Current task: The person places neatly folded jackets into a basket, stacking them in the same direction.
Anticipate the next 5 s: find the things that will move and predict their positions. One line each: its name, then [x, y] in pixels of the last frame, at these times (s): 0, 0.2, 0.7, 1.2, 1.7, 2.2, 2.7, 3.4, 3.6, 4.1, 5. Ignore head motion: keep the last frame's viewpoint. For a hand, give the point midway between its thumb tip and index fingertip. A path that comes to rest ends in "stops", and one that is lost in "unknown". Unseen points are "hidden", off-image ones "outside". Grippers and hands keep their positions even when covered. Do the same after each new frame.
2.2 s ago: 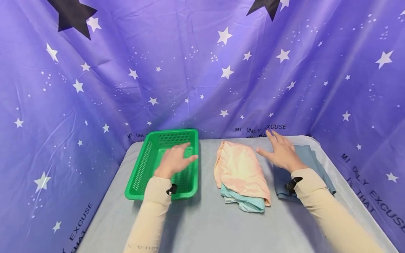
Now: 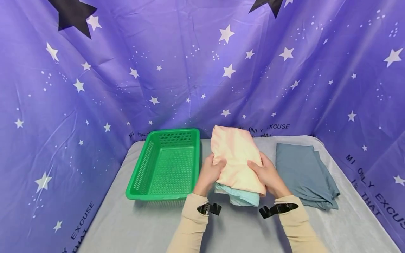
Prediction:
folded peach and mint jacket: [237, 164] [230, 159] [204, 151] [190, 151] [184, 153] [177, 156] [175, 160] [176, 163] stops
left hand: [228, 157] [220, 151] [194, 144] [180, 146] [174, 146] [169, 149] [169, 152] [165, 166] [165, 168] [163, 171] [186, 147]
right hand: [253, 155] [247, 149] [222, 142] [207, 143] [199, 144] [192, 148] [188, 151] [183, 166] [183, 175] [188, 174] [250, 157]

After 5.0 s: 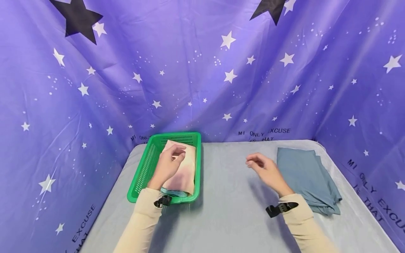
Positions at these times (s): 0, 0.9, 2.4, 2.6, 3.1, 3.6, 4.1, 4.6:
folded blue-gray jacket: [306, 179] [306, 179] [300, 179] [299, 178] [298, 174] [288, 168] [273, 163] [261, 160]
left hand: [188, 151] [254, 160] [287, 178] [286, 178] [284, 174] [275, 165] [262, 162] [251, 159]
right hand: [251, 161] [329, 171] [322, 183] [322, 181] [319, 177] [308, 169] [291, 163] [281, 160]

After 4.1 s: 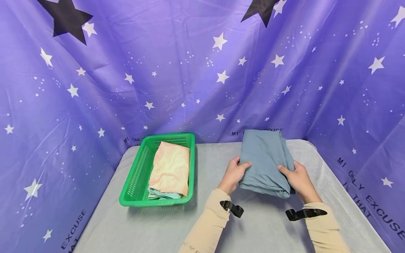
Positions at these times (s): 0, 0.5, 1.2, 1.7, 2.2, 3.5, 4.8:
folded blue-gray jacket: [266, 162] [254, 160] [238, 157] [225, 156] [210, 156] [175, 159] [168, 166]
left hand: [255, 161] [244, 159] [226, 153] [213, 152] [198, 154] [162, 157] [155, 161]
right hand: [283, 163] [273, 160] [256, 158] [243, 157] [229, 156] [195, 157] [185, 166]

